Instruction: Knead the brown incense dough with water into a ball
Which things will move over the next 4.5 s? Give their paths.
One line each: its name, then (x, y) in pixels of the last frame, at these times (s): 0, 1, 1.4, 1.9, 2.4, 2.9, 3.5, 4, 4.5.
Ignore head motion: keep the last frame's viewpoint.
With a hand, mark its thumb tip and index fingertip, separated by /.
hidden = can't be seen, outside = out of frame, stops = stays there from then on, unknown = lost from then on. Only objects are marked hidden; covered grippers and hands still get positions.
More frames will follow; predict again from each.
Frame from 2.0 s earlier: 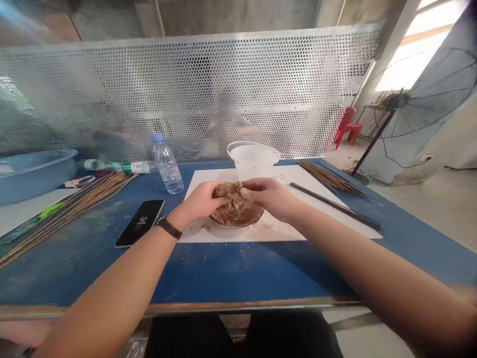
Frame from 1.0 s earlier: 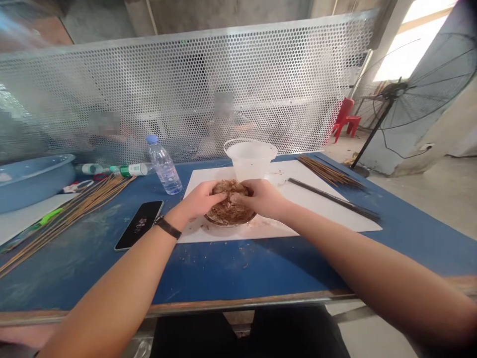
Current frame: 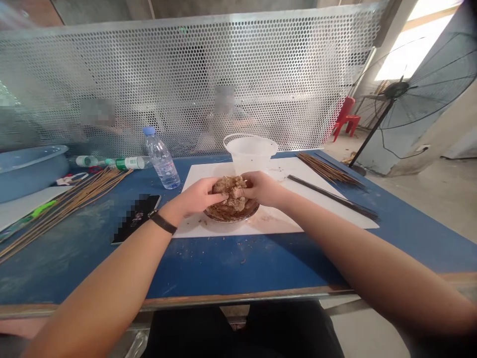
brown incense dough: (230, 191) (231, 187) (226, 190) (229, 190) (228, 186) (228, 190) (225, 191) (223, 184) (209, 183)
left hand: (231, 197)/(235, 186) (224, 188)/(233, 182) (229, 186)/(228, 185) (228, 205)/(238, 179) (228, 191)/(231, 172) (229, 193)/(231, 175) (232, 187)/(229, 182) (226, 174)/(230, 179) (207, 155)/(214, 169)
right hand: (231, 194)/(237, 190) (234, 193)/(241, 192) (231, 194)/(234, 193) (235, 187)/(242, 189) (228, 194)/(230, 174) (234, 188)/(232, 178) (223, 211)/(219, 164) (220, 197)/(222, 172) (219, 206)/(223, 204)

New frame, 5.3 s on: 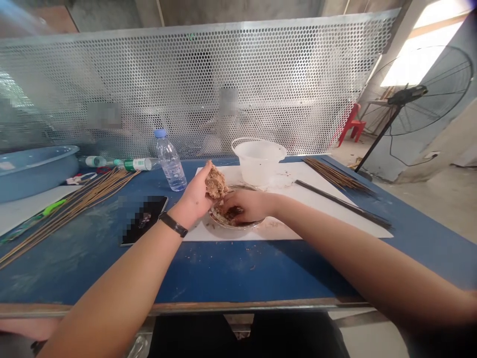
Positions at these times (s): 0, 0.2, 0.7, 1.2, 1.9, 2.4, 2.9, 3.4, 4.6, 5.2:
brown incense dough: (216, 183) (215, 182) (218, 185) (220, 186) (221, 180) (223, 180) (227, 180) (233, 184) (248, 197) (251, 200)
right hand: (234, 219)/(225, 222) (235, 221)/(217, 218) (237, 223)/(223, 220) (233, 219)/(233, 225) (230, 220)/(227, 222) (235, 218)/(235, 221) (244, 221)/(244, 223) (249, 216)/(237, 218) (246, 188)/(237, 196) (249, 196)/(241, 199)

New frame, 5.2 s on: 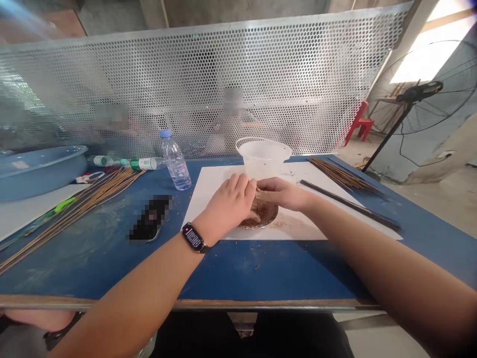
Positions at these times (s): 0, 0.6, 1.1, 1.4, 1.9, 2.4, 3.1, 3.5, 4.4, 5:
brown incense dough: (256, 199) (252, 193) (253, 190) (252, 189) (258, 196) (254, 186) (257, 174) (255, 175) (246, 183) (232, 185)
left hand: (257, 213)/(253, 182) (248, 204)/(255, 180) (244, 192)/(258, 174) (246, 190)/(256, 181) (253, 192)/(262, 185) (251, 193)/(267, 176) (255, 200)/(264, 184) (255, 205)/(268, 183) (249, 188)/(245, 167) (234, 172)/(235, 173)
right hand: (254, 195)/(246, 198) (254, 197)/(244, 194) (255, 194)/(243, 183) (255, 197)/(243, 186) (251, 210)/(250, 199) (255, 199)/(251, 189) (260, 185)/(255, 176) (262, 186)/(254, 180) (249, 196)/(251, 192) (238, 204)/(239, 169)

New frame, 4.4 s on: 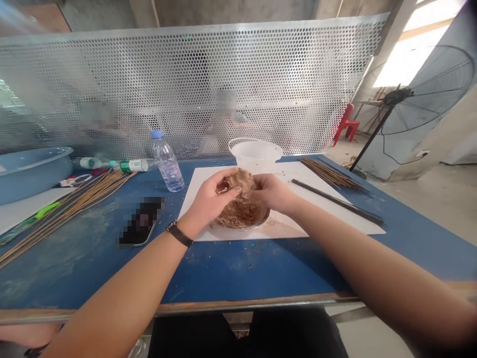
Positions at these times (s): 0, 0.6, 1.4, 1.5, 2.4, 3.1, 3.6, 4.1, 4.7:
brown incense dough: (239, 184) (225, 185) (226, 184) (224, 186) (225, 192) (220, 191) (235, 197) (220, 193) (232, 187)
left hand: (242, 189)/(238, 168) (227, 173)/(228, 174) (224, 171)/(231, 171) (220, 170)/(233, 173) unknown
right hand: (243, 197)/(244, 192) (231, 205)/(232, 169) (231, 202)/(226, 173) (222, 210)/(225, 170) (222, 191)/(216, 174) (215, 202)/(214, 183) (239, 176)/(234, 157) (227, 206)/(219, 175) (233, 194)/(226, 167)

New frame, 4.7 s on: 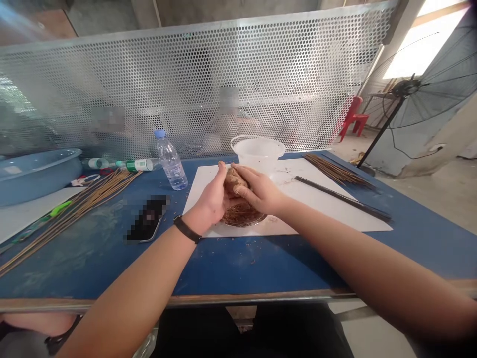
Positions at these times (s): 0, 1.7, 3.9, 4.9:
brown incense dough: (233, 184) (231, 190) (225, 195) (241, 187)
right hand: (234, 191)/(228, 164) (226, 191)/(223, 168) (209, 209)/(226, 173) (247, 162)/(245, 152)

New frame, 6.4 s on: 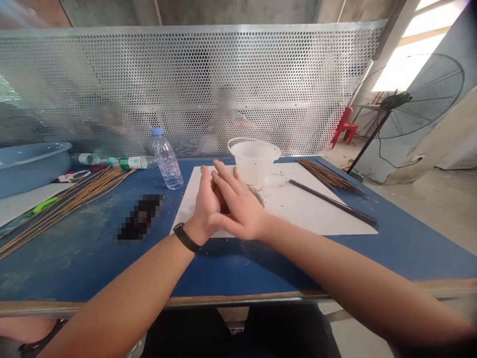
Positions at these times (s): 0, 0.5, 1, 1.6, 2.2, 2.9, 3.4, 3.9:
brown incense dough: (220, 196) (239, 183) (225, 192) (236, 194) (223, 199) (217, 198) (233, 187) (220, 198)
left hand: (204, 165)/(228, 168) (210, 157)/(241, 171) (213, 164)/(234, 172) (221, 162)/(239, 189) (212, 163)/(236, 170) unknown
right hand: (211, 212)/(208, 172) (248, 164)/(244, 150) (221, 212)/(214, 164) (240, 182)/(240, 151) (214, 226)/(207, 173) (208, 223)/(209, 168) (240, 176)/(240, 151) (203, 218)/(203, 189)

